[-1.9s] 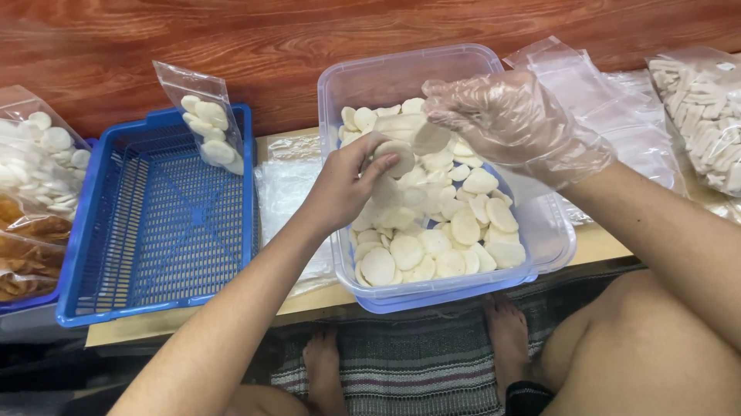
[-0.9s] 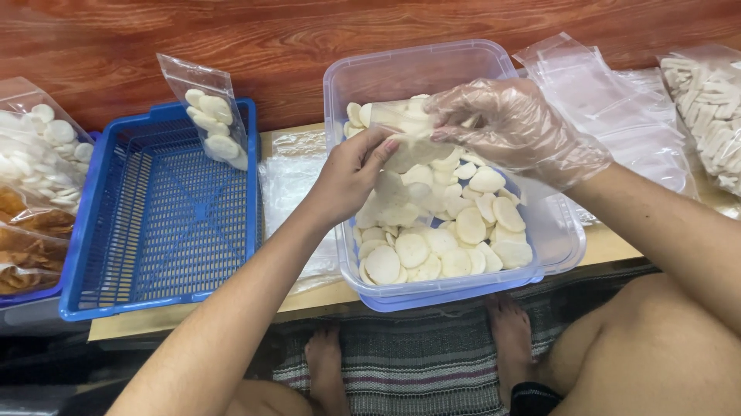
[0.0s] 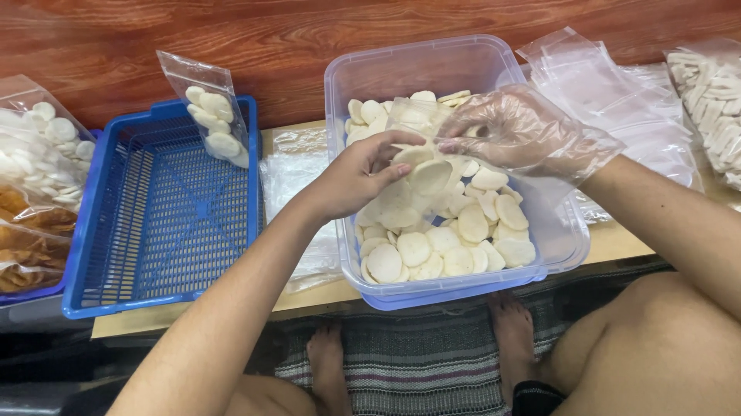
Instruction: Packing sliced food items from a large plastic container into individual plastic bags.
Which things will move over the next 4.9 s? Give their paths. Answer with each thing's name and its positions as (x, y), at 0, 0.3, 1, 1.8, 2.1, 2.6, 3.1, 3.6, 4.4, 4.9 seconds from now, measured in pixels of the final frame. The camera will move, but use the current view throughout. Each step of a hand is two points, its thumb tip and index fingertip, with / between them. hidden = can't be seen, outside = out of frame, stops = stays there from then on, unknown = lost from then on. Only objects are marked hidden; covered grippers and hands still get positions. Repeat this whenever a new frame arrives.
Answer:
clear zip bag filled with white slices: (411, 169) (410, 168) (405, 164) (408, 169) (404, 173) (403, 180) (403, 184) (405, 172) (405, 146) (391, 124)
left hand: (406, 167)/(419, 141) (405, 166)/(415, 143) (388, 123)/(392, 121) (390, 125)/(391, 134) (402, 135)/(402, 134) (411, 136)/(413, 135) (413, 143)/(413, 138) (406, 143)/(404, 122) (411, 181)/(402, 160) (395, 162)/(381, 156)
right hand: (448, 150)/(442, 146) (441, 145)/(435, 140) (448, 136)/(437, 112) (452, 134)/(452, 144) (446, 139)/(443, 144) (437, 150)/(431, 145) (427, 149)/(417, 145) (447, 131)/(436, 128) (422, 141)/(426, 136) (422, 145)/(427, 142)

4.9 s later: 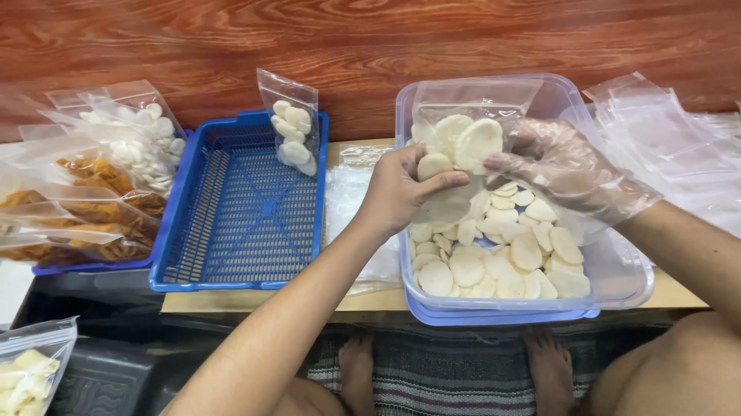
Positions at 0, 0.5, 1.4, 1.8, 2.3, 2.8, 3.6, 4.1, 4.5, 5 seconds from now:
clear zip bag filled with white slices: (463, 148) (384, 115) (305, 135) (302, 144) (269, 232) stops
clear zip bag: hidden hidden hidden hidden hidden (366, 199) (410, 138) (526, 149) (497, 206) (498, 206)
left hand: (465, 182)/(450, 177) (395, 174)/(359, 110) (309, 188)/(295, 169) (297, 163)/(289, 159) (377, 219)/(356, 162) (375, 218)/(353, 152) (362, 131)/(375, 142) (528, 223)/(495, 117) (547, 256)/(532, 142) (541, 256)/(530, 151)
right hand: (490, 169)/(495, 167) (409, 108)/(402, 109) (315, 146)/(315, 136) (344, 132)/(344, 127) (381, 195)/(400, 190) (376, 197)/(397, 198) (434, 154)/(435, 106) (581, 162)/(576, 163) (544, 222)/(543, 235) (560, 196)/(542, 196)

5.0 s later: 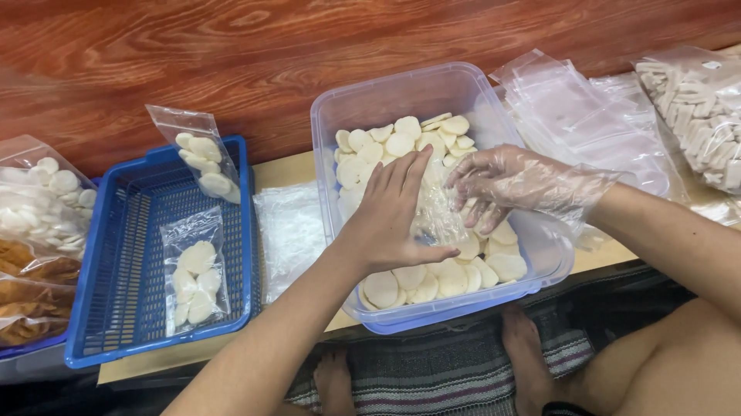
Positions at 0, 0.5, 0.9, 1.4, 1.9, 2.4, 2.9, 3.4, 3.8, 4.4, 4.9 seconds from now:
left hand: (457, 252)/(430, 148) (456, 252)/(434, 149) (462, 257)/(450, 150) (465, 253)/(458, 152) (466, 253)/(458, 159) (464, 254)/(457, 162) (461, 256)/(449, 162) (458, 258)/(443, 161) (456, 261)/(443, 166) (453, 259)/(444, 167) (456, 252)/(450, 158)
right hand: (465, 188)/(452, 188) (464, 205)/(445, 198) (467, 205)/(441, 189) (466, 202)/(442, 187) (476, 205)/(449, 189) (461, 179)/(446, 182) (455, 174)/(438, 176) (456, 177)/(436, 175) (449, 179)/(436, 180) (450, 198)/(424, 177) (448, 201)/(425, 192)

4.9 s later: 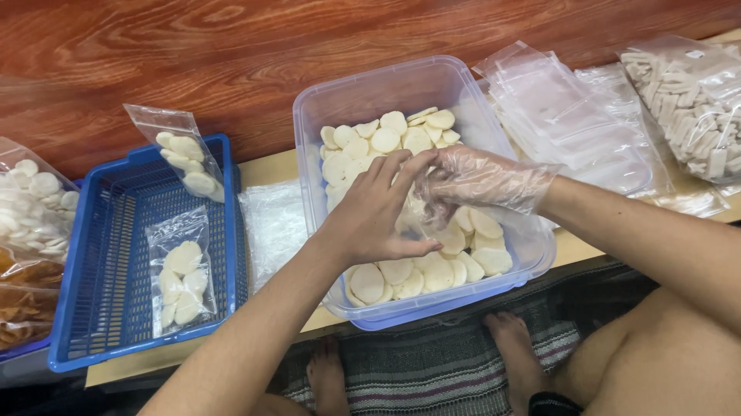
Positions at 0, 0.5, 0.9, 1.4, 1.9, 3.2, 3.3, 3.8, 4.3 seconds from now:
clear zip bag: (394, 207) (393, 208) (393, 209) (389, 210) (380, 208) (374, 187) (375, 187) (370, 184) (376, 176)
left hand: (442, 246)/(434, 152) (437, 249)/(437, 147) (442, 258)/(445, 166) (454, 219)/(417, 216) (420, 201)/(415, 229) (406, 204)/(406, 230) (408, 205)/(407, 231) (404, 198)/(396, 234) (395, 201)/(388, 227)
right hand: (435, 196)/(412, 187) (430, 197)/(427, 201) (455, 207)/(415, 202) (433, 200)/(439, 218) (428, 193)/(452, 214) (416, 198)/(438, 221) (421, 203)/(442, 222) (411, 200)/(423, 221) (412, 195)/(431, 228)

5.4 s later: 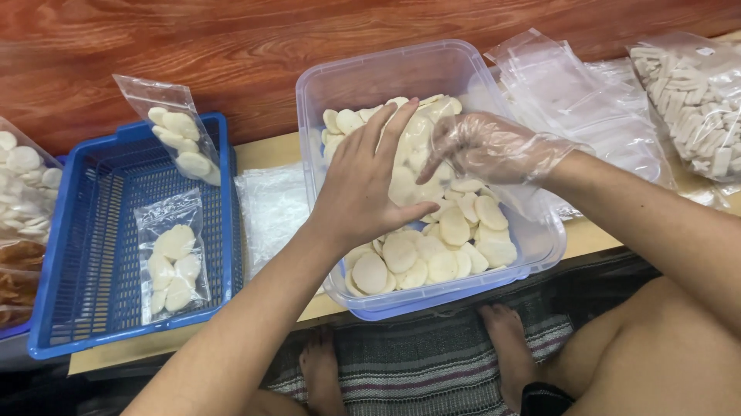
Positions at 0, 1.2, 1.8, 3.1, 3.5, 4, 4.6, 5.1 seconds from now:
clear zip bag: (413, 159) (380, 170) (386, 186) (396, 179) (390, 179) (389, 184) (381, 141) (378, 141)
left hand: (433, 206)/(411, 100) (382, 148)/(371, 111) (363, 147)/(361, 141) (375, 145)/(377, 135) (370, 146)/(373, 137) (373, 141)/(365, 138) (347, 106)/(349, 111) (344, 109)/(348, 114)
right hand: (467, 155)/(428, 175) (394, 142)/(389, 140) (396, 178)/(381, 152) (405, 113)/(392, 107) (398, 142)/(393, 117) (391, 160)/(387, 129) (382, 188)/(370, 160) (385, 191)/(379, 172)

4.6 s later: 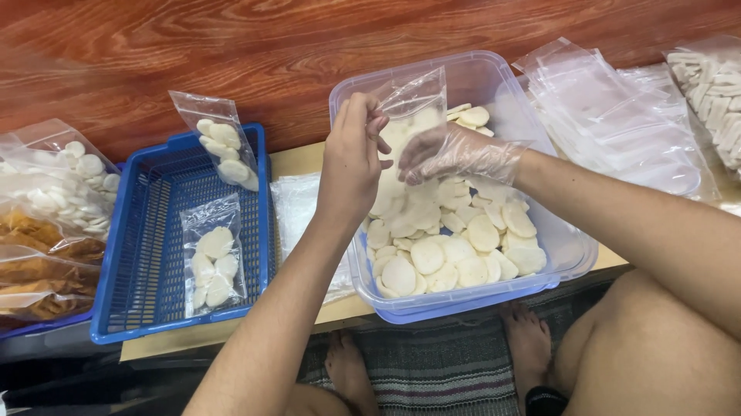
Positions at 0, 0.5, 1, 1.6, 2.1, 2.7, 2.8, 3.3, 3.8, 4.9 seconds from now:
clear zip bag: (410, 144) (408, 145) (404, 143) (407, 161) (401, 165) (400, 167) (400, 163) (403, 172) (398, 138) (391, 126)
small bunch of white round slices: hidden hidden hidden hidden hidden (422, 76) (426, 65) (401, 95) (409, 173) (395, 179)
left hand: (380, 111)/(381, 116) (377, 114)/(380, 119) (371, 112)/(374, 118) (379, 122)/(380, 128) (376, 127)/(378, 130) (375, 126)/(378, 129) (374, 125)/(377, 127) (383, 127)/(389, 121) (369, 116)/(372, 108) (349, 99)/(351, 92)
right hand: (409, 190)/(398, 164) (412, 193)/(407, 175) (412, 197)/(407, 179) (424, 228)/(406, 194) (436, 200)/(415, 173) (429, 83)/(427, 54) (434, 67)/(439, 31) (408, 95)/(405, 76) (421, 161)/(404, 132) (411, 195)/(395, 191)

